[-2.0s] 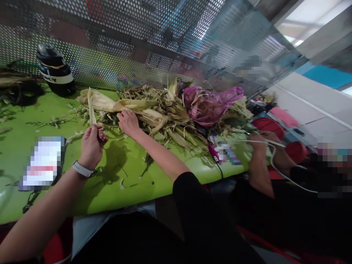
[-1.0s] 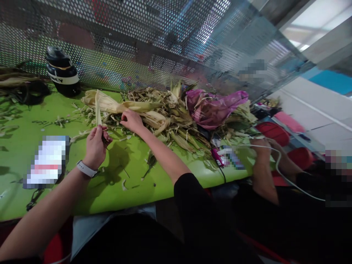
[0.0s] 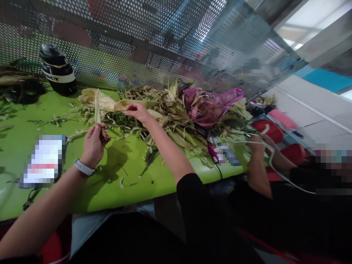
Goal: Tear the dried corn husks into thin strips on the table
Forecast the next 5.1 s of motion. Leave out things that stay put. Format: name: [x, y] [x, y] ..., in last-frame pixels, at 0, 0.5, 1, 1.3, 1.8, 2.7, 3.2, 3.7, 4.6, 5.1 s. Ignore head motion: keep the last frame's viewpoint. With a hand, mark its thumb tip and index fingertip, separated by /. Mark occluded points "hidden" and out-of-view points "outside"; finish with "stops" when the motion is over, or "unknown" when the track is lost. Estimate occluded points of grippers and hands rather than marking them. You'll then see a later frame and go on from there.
pale corn husk strip: [97, 111] [99, 112] [100, 112] [99, 112] [99, 112] [112, 116] [112, 114] [115, 113] [119, 118] [121, 120]
thin green tie: hidden hidden hidden hidden [114, 131] [131, 133] [130, 145] [129, 135] [129, 133] [132, 135]
left hand: [100, 123]/[104, 128] [102, 125]/[106, 128] [102, 124]/[106, 128] [102, 124]/[106, 128] [101, 124]/[105, 128] [111, 130]/[114, 132] [109, 130]/[113, 131] [114, 128]/[116, 131] [116, 131]/[118, 134] [117, 132]/[119, 136]
right hand: [123, 113]/[127, 112] [136, 103]/[141, 105] [134, 123]/[135, 122] [130, 130]/[129, 129] [113, 131]/[116, 129] [132, 128]/[134, 130] [134, 142]/[135, 144] [132, 135]/[135, 137] [133, 134]/[131, 132] [136, 135]/[135, 135]

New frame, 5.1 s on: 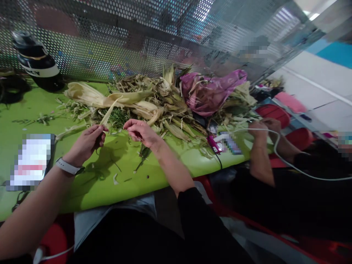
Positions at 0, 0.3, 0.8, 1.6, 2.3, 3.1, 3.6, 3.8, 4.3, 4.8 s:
pale corn husk strip: [108, 114] [117, 128] [124, 120] [125, 125] [119, 121] [122, 127] [121, 138] [123, 137] [128, 148] [123, 121]
left hand: [105, 128]/[107, 132] [119, 135]/[115, 143] [119, 135]/[117, 141] [120, 140]/[119, 147] [113, 136]/[116, 139] [119, 139]/[117, 146] [120, 144]/[120, 150] [122, 148]/[125, 152] [127, 148]/[129, 153] [113, 135]/[112, 137]
right hand: [126, 130]/[124, 130] [116, 127]/[119, 135] [117, 131]/[113, 129] [119, 128]/[117, 133] [117, 137]/[114, 135] [117, 141]/[115, 139] [124, 140]/[128, 140] [128, 135]/[133, 136] [122, 130]/[119, 128] [117, 136]/[112, 134]

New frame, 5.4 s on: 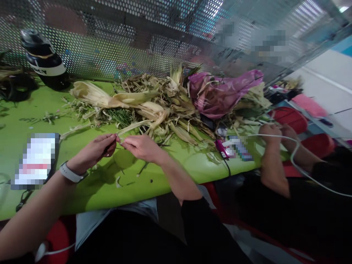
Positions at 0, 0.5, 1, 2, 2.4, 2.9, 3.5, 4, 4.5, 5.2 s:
pale corn husk strip: [128, 129] [128, 143] [131, 149] [132, 121] [123, 116] [119, 115] [121, 117] [122, 117] [127, 121] [131, 136]
left hand: [118, 137]/[116, 146] [126, 152]/[126, 154] unknown
right hand: [122, 145]/[126, 151] [130, 138]/[133, 145] [126, 138]/[129, 143] [121, 139]/[118, 133] [121, 138]/[118, 129] [125, 134]/[124, 129] [122, 142]/[115, 135] [122, 140]/[116, 131] [120, 139]/[117, 138] [117, 149]/[121, 154]

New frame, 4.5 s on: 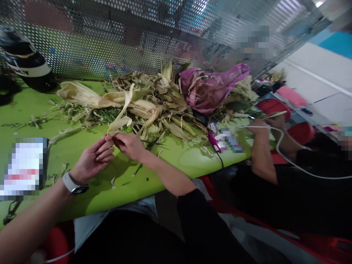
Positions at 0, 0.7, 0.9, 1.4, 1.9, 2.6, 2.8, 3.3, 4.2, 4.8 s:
pale corn husk strip: [119, 121] [124, 137] [122, 136] [123, 145] [120, 133] [121, 124] [117, 123] [123, 128] [125, 132] [121, 141]
left hand: [107, 139]/[106, 142] [111, 139]/[109, 145] [111, 140]/[109, 145] [122, 156]/[122, 157] [110, 137]/[110, 143] [110, 139]/[111, 146] [108, 136]/[109, 143] [113, 138]/[114, 147] [103, 129]/[116, 141] [113, 151]/[111, 155]
right hand: [113, 140]/[110, 139] [110, 151]/[114, 155] [111, 149]/[115, 154] [119, 135]/[118, 138] [118, 148]/[110, 147] [112, 140]/[106, 137] [111, 141]/[111, 145] [114, 140]/[117, 140] [122, 136]/[120, 136] [122, 145]/[119, 148]

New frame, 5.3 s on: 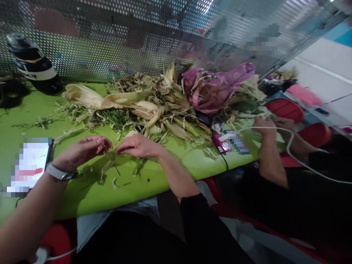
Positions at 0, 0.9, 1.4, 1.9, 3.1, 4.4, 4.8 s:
pale corn husk strip: [111, 156] [117, 152] [118, 154] [116, 155] [119, 150] [118, 149] [116, 147]
left hand: [105, 141]/[103, 150] [121, 154]/[119, 151] [120, 148]/[119, 152] [118, 145]/[117, 151] [117, 151]/[118, 146] [116, 148]/[118, 143] [114, 148]/[117, 143]
right hand: [121, 153]/[115, 154] [119, 149]/[112, 145] [125, 148]/[118, 144] [123, 145]/[120, 146] [125, 152]/[115, 139] [119, 143]/[116, 144] [122, 140]/[121, 139]

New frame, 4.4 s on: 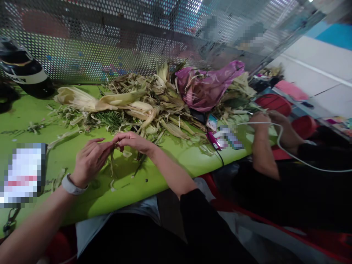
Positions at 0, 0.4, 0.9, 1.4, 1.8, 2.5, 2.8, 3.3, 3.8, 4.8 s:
left hand: [112, 150]/[114, 146] [110, 151]/[113, 146] [110, 151]/[113, 144] [106, 143]/[108, 146] [107, 141]/[102, 150] [116, 152]/[115, 148] [113, 149]/[112, 149] [111, 147]/[110, 145] [110, 154]/[111, 148] [109, 148]/[110, 146]
right hand: [115, 145]/[112, 147] [118, 142]/[116, 142] [114, 138]/[120, 144] [124, 124]/[128, 133] [116, 132]/[124, 142] [111, 145]/[115, 147] [120, 148]/[112, 143] [119, 146]/[120, 146] [121, 154]/[111, 147] [112, 147]/[110, 145]

